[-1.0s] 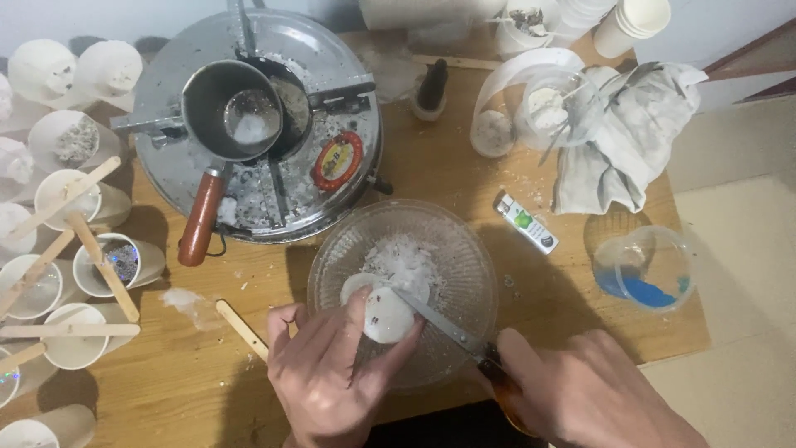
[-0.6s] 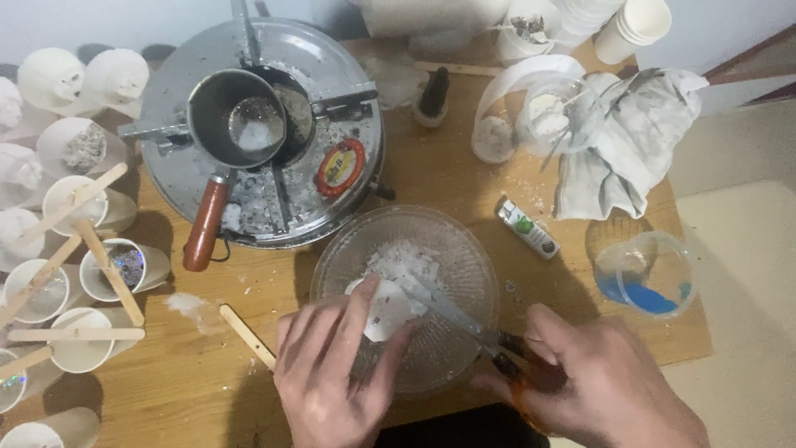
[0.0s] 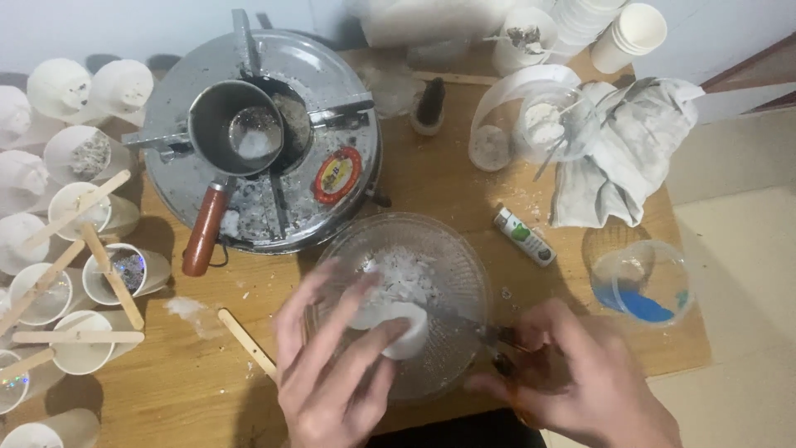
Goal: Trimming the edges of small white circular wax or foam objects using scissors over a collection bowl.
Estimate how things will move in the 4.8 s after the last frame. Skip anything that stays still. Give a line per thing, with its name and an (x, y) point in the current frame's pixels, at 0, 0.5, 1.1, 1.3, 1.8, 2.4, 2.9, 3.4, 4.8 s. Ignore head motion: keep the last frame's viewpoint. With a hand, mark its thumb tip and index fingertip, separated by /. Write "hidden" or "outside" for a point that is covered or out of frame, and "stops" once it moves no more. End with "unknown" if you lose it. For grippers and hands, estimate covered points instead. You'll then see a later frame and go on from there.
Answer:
orange-handled scissors: (488, 340) (493, 352) (473, 353) (471, 355) (479, 354) (480, 354) (482, 344) (484, 342) (478, 354)
white wax disc with wick: (402, 330) (406, 342) (404, 353) (405, 355) (404, 344) (405, 338) (400, 328) (396, 321) (393, 315)
left hand: (388, 338)/(397, 321) (384, 328)/(390, 319) (390, 369)/(380, 341) (391, 372)/(379, 340) (395, 368)/(381, 322) (396, 364)/(384, 326) (390, 349)/(378, 314) (394, 343)/(380, 309) (400, 327)/(381, 316)
right hand: (478, 400)/(522, 343) (481, 410)/(537, 360) (478, 399)/(508, 342) (478, 411)/(520, 352) (496, 388)/(511, 363) (477, 387)/(522, 361) (483, 402)/(527, 335) (478, 376)/(538, 361) (479, 397)/(526, 363)

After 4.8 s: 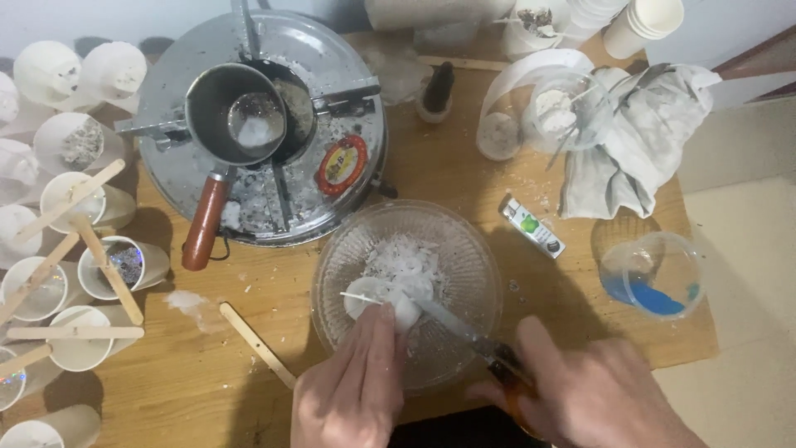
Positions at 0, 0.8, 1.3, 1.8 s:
left hand: (407, 321)/(389, 311) (386, 333)/(384, 315) (399, 328)/(388, 315) (392, 330)/(379, 316)
right hand: (486, 391)/(535, 356) (477, 383)/(514, 366) (449, 420)/(521, 367) (462, 415)/(529, 368)

